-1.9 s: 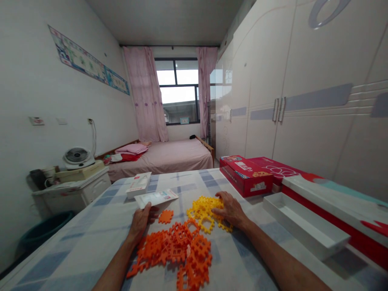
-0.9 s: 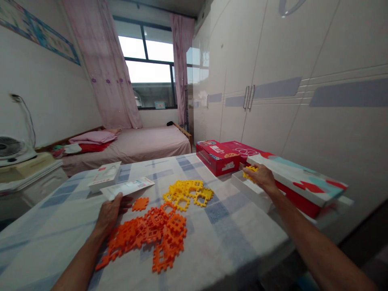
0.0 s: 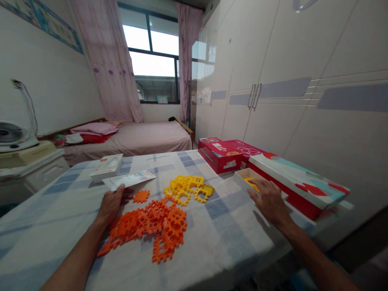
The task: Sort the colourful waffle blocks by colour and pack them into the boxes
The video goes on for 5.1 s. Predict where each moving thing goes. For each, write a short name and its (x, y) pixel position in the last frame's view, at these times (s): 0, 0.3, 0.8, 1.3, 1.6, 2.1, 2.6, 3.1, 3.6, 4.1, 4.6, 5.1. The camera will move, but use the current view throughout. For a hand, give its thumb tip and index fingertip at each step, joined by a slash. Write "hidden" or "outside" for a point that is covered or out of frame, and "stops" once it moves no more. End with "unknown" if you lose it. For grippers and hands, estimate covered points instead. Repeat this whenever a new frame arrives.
large bunch of yellow waffle blocks: (189, 185) (189, 185) (189, 185) (184, 185) (182, 185) (180, 185) (201, 170) (259, 182) stops
right hand: (248, 189)/(245, 182) (191, 188)/(194, 172) (199, 180)/(198, 175) (188, 176)/(188, 179) (180, 186)/(183, 174) (180, 188)/(182, 183) (200, 168)/(202, 165) (258, 175)/(257, 176) (264, 185)/(260, 183) (265, 186)/(261, 188) (256, 179)/(252, 178) (259, 175)/(255, 176)

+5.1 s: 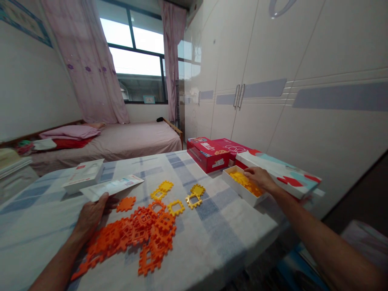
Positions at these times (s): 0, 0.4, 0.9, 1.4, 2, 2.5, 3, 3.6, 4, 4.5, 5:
few yellow waffle blocks: (195, 196) (195, 196) (195, 196) (195, 196) (195, 196) (193, 197) (220, 174) (232, 171) (232, 168) (235, 174) (234, 176)
right hand: (246, 172)/(243, 173) (235, 183)/(230, 177) (250, 177)/(246, 176) (247, 185)/(243, 181) (249, 179)/(245, 180) (191, 201)/(193, 184) (219, 173)/(218, 168) (235, 167)/(234, 164) (231, 168)/(232, 164) (237, 174)/(236, 171) (182, 185)/(179, 178)

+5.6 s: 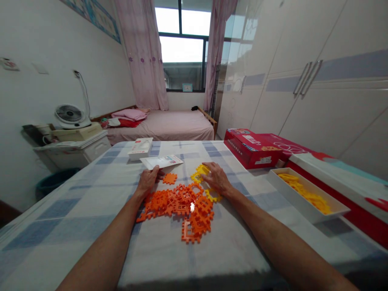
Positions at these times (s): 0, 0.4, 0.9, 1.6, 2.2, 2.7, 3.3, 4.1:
pair of yellow waffle blocks: (200, 173) (197, 176) (210, 166) (300, 184) hidden hidden hidden hidden
yellow square frame block: (213, 195) (213, 195) (213, 195) (213, 195) (213, 195) (215, 192) (291, 177) (306, 180)
right hand: (201, 176)/(201, 166) (199, 179)/(197, 170) (218, 168)/(211, 158) (313, 184)/(308, 178) (278, 180)/(271, 175) (216, 201)/(210, 188) (291, 176)/(289, 169) (317, 179)/(310, 178)

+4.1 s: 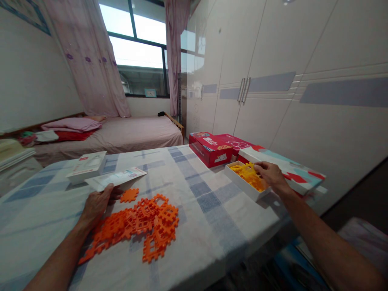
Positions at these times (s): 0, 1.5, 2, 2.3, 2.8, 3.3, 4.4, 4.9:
long white printed lid: (116, 178) (131, 165) (205, 227) (246, 176) (246, 172) stops
small white box lid with red logo: (87, 163) (87, 163) (87, 163) (87, 163) (87, 163) (87, 163) (90, 161) (103, 150)
small white box base: (87, 172) (87, 172) (87, 172) (87, 172) (87, 172) (87, 172) (94, 167) (112, 153)
left hand: (116, 185)/(120, 191) (119, 178)/(133, 183) (194, 227)/(204, 252) (191, 212)/(200, 216) (165, 206)/(171, 206) (162, 206)/(167, 207) (103, 168)/(79, 166) (97, 160)/(93, 163)
right hand: (254, 167)/(251, 167) (229, 187)/(226, 176) (219, 265)/(218, 214) (248, 199)/(253, 177) (246, 184)/(250, 172) (247, 182)/(250, 170) (201, 183)/(199, 179) (199, 180)/(197, 176)

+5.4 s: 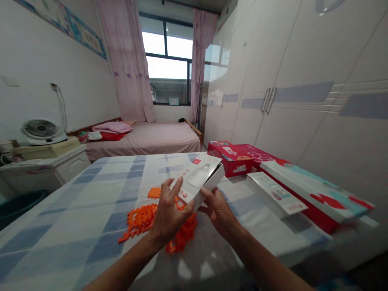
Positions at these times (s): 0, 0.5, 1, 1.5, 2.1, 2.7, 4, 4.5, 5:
small white box lid with red logo: (196, 177) (170, 166) (129, 173) (132, 177) (136, 176) (136, 176) stops
small white box base: (209, 184) (211, 185) (220, 193) stops
small bunch of orange waffle blocks: hidden hidden (169, 212) (165, 214) (172, 214) hidden (216, 195) stops
large bunch of orange waffle blocks: (184, 233) (184, 233) (184, 233) (184, 233) (184, 233) (184, 233) (181, 247) (179, 246) (187, 222)
left hand: (192, 201)/(184, 177) (165, 182)/(157, 168) (133, 180)/(122, 177) (135, 181)/(125, 180) (137, 182)/(128, 180) (138, 182)/(128, 181) stops
right hand: (202, 187)/(200, 178) (216, 188)/(214, 181) (211, 187)/(209, 178) (157, 235)/(155, 206) (168, 208)/(162, 204) (210, 178)/(210, 170) (183, 244)/(178, 245) (178, 249)/(174, 242) (189, 223)/(187, 223)

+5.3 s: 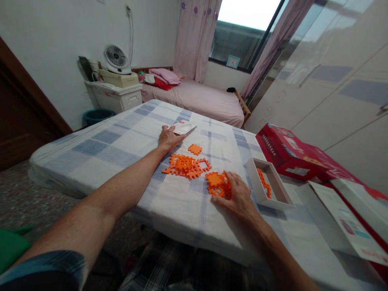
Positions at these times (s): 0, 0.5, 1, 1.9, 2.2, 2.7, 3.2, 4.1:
small white box lid with red logo: (183, 129) (183, 128) (183, 127) (183, 128) (184, 128) (184, 128) (186, 130) (192, 133)
large bunch of orange waffle blocks: (219, 185) (224, 177) (230, 180) (277, 174) (272, 182) (267, 182) (268, 186) (268, 186)
cluster of orange waffle blocks: (184, 167) (184, 167) (184, 167) (184, 167) (184, 167) (184, 167) (184, 167) (192, 168)
left hand: (184, 135)/(175, 127) (184, 135)/(175, 127) (184, 135)/(175, 127) (184, 135)/(176, 128) (184, 135)/(175, 128) (184, 136)/(174, 128) (185, 137)/(176, 128) (188, 178)/(195, 158)
right hand: (214, 195)/(222, 172) (228, 183)/(225, 172) (229, 185)/(231, 181) (272, 172)/(279, 171) (267, 178)/(266, 170) (280, 177)/(279, 171) (271, 173)/(267, 168) (236, 173)/(229, 171)

